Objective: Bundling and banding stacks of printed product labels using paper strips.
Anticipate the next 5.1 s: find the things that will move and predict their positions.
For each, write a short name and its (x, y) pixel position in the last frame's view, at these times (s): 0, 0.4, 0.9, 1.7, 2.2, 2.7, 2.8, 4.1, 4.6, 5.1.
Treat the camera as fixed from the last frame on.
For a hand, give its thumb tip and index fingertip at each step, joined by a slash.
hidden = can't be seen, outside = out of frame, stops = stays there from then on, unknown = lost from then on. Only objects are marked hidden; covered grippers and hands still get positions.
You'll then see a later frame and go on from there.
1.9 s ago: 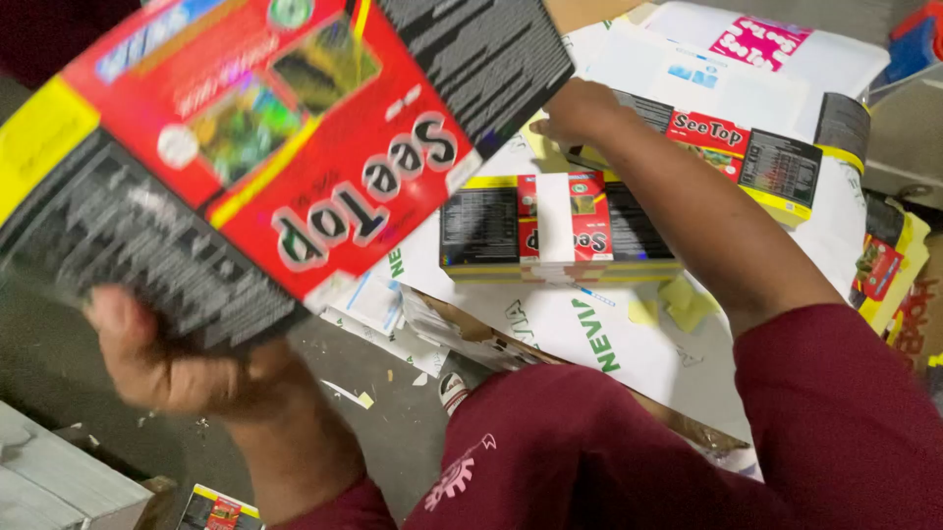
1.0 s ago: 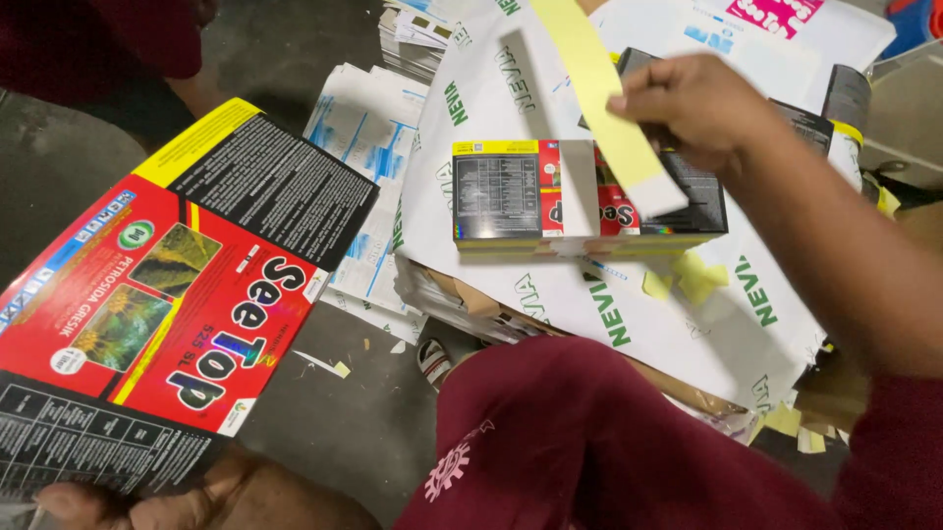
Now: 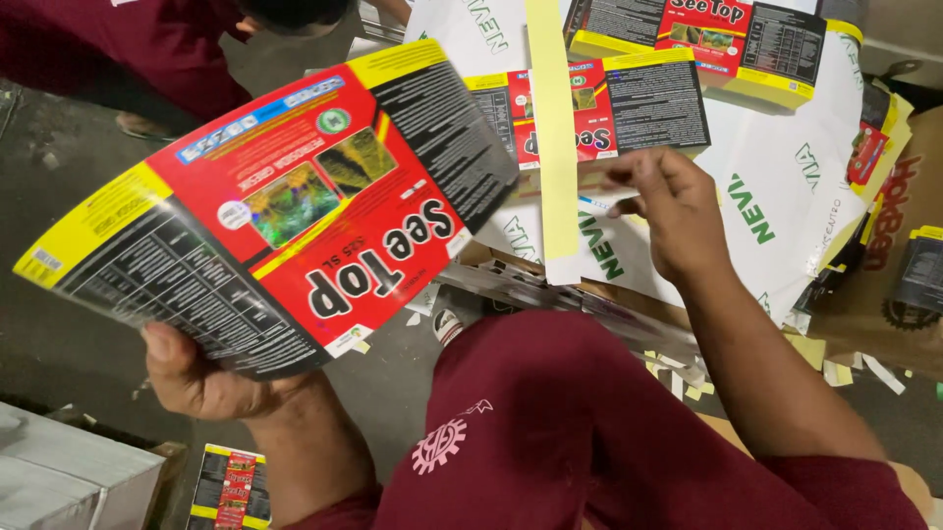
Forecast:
stack of red and black SeeTop labels: (302, 206) (544, 150) (587, 107) (594, 110) (599, 104) (568, 86) (565, 90) (561, 88) (558, 89) (544, 97)
yellow and white paper strip: (554, 125) (554, 125) (554, 125) (554, 125) (554, 125) (554, 125) (554, 125) (554, 125) (554, 125) (551, 184)
left hand: (144, 322)/(161, 263) (333, 182)/(332, 143) (457, 123)/(435, 87) (447, 134)/(429, 93) (433, 126)/(431, 97) (427, 102)/(427, 116) (427, 106)/(425, 123) (434, 119)/(421, 126) (523, 153)/(536, 130) (516, 159)/(523, 131)
right hand: (634, 163)/(618, 169) (834, 69)/(722, 62) (693, 114)/(723, 63) (722, 104)/(730, 66) (735, 96)/(737, 79) (719, 62)/(710, 71) (709, 66)/(702, 76) (695, 73)/(693, 70) (697, 77)/(702, 61) outside/(562, 2)

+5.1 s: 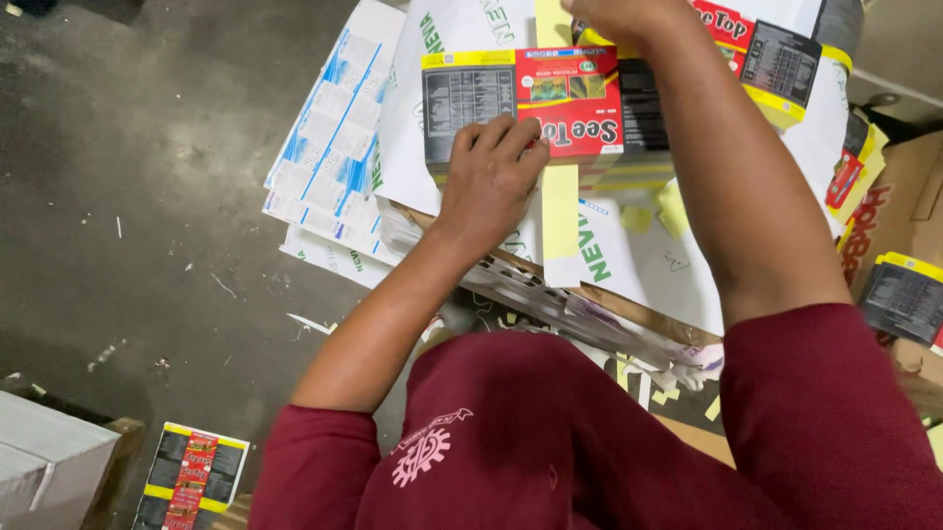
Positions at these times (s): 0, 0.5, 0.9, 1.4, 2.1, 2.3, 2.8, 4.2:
yellow and white paper strip: (560, 199) (552, 189) (536, 96) (553, 115) (557, 135) (559, 136) (553, 139) (547, 99)
right hand: outside/(587, 9) outside/(571, 6) (598, 119)/(579, 98) (571, 161)/(564, 148) (566, 187)/(564, 161) (565, 172)/(563, 159) (586, 177)/(578, 169) (553, 75)/(570, 69)

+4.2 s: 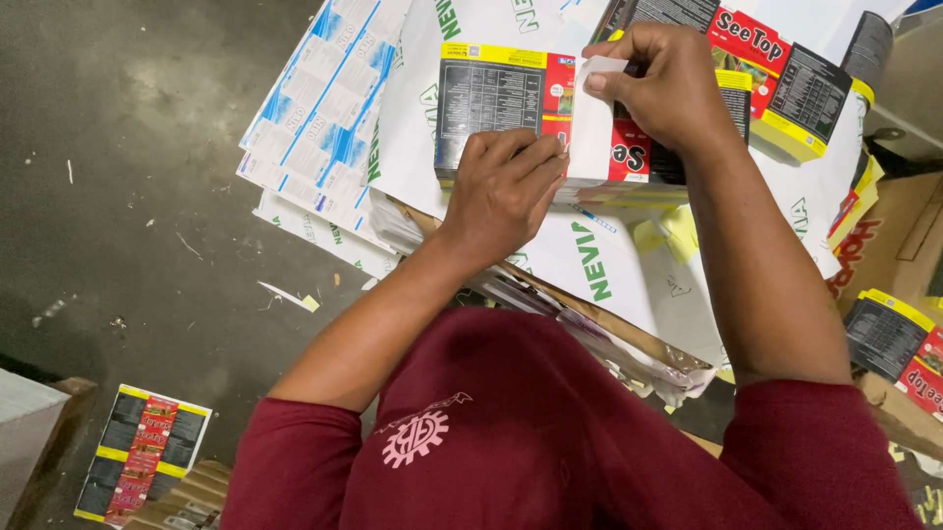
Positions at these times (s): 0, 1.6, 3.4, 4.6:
yellow and white paper strip: hidden (760, 277) (691, 88) (671, 88)
left hand: (559, 180)/(564, 160) (566, 254)/(587, 246) (531, 219)/(526, 209) (627, 264)/(627, 260)
right hand: (590, 82)/(610, 78) (708, 304)/(735, 321) (675, 202)/(670, 170) (622, 262)/(648, 233)

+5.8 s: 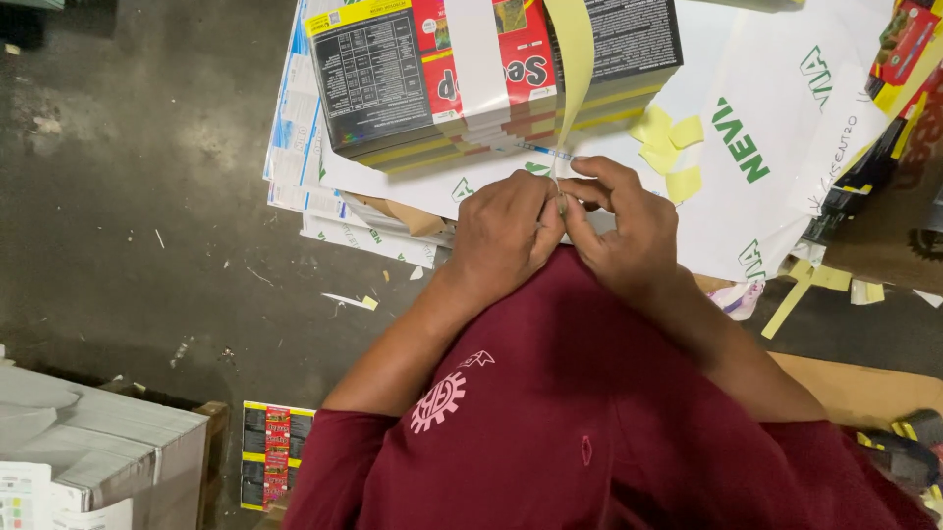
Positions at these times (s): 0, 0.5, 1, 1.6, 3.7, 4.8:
yellow and white paper strip: (573, 52) (565, 55) (514, 74) (512, 123) stops
left hand: (557, 201)/(547, 197) (546, 207)/(538, 202) (548, 173)/(540, 196) (446, 177)/(480, 209) (288, 13)/(390, 0) (372, 82)/(316, 24)
right hand: (568, 196)/(584, 164) (581, 193)/(575, 170) (563, 197)/(562, 185) outside outside outside

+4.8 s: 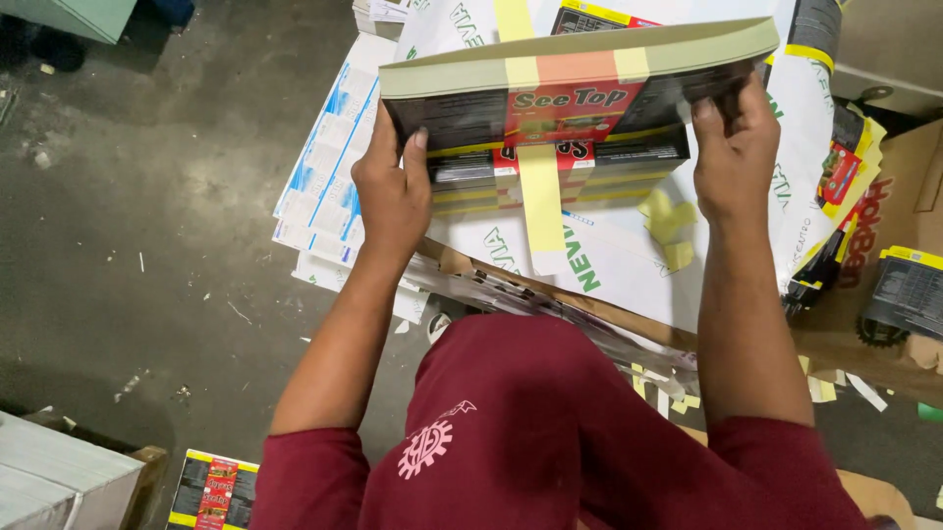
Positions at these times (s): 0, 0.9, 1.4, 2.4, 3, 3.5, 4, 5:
stack of red and black SeeTop labels: (575, 100) (581, 95) (567, 79) (543, 87) (538, 89) (534, 97) stops
yellow and white paper strip: (538, 177) (538, 177) (538, 177) (538, 177) (538, 177) (538, 177) (530, 152) (517, 109)
left hand: (421, 135)/(388, 83) (405, 137)/(391, 99) (391, 107)/(393, 87) (406, 110)/(400, 126) (512, 149)/(516, 118) (494, 161)/(514, 128) (489, 157)/(503, 129) (503, 150)/(498, 130)
right hand: (699, 106)/(710, 65) (719, 98)/(724, 73) (742, 83)/(739, 60) (685, 80)/(686, 79) (683, 84)/(692, 60) (724, 9)/outside unknown

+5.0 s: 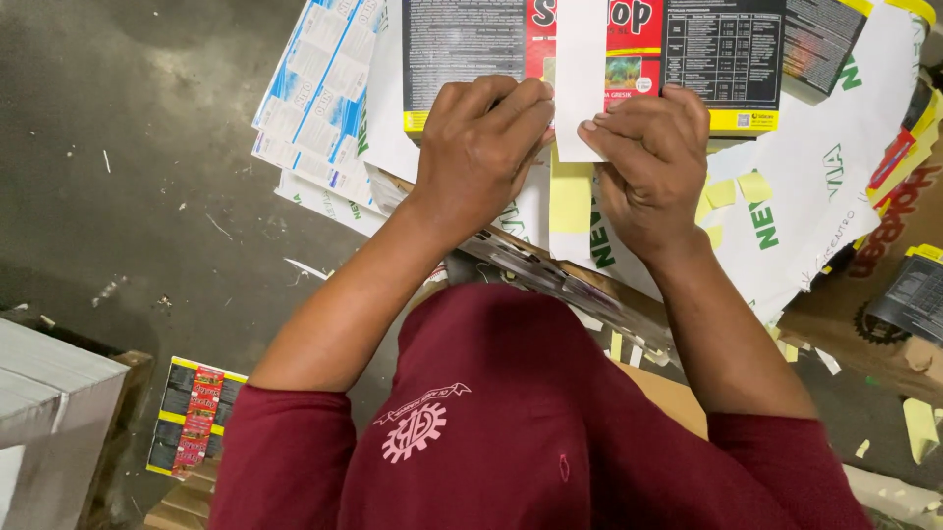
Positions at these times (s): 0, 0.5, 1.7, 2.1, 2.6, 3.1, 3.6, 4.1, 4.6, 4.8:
yellow and white paper strip: (579, 88) (576, 188) (576, 188) (566, 177) (577, 85) (577, 101) (572, 88) (571, 86) (572, 102) (576, 92)
left hand: (548, 134)/(547, 109) (550, 139)/(552, 115) (551, 139)/(547, 117) (548, 137)/(543, 115) (547, 140)/(544, 117) (538, 139)/(553, 112) (551, 142)/(549, 118) (548, 142)/(549, 117) (547, 146)/(549, 122) (535, 150)/(551, 118)
right hand: (604, 145)/(582, 131) (582, 190)/(573, 199) outside (616, 5)/outside (583, 142)/(577, 132) (578, 165)/(578, 140) (584, 137)/(586, 137) (593, 140)/(594, 140) (583, 229)/(583, 234) (623, 109)/(633, 122)

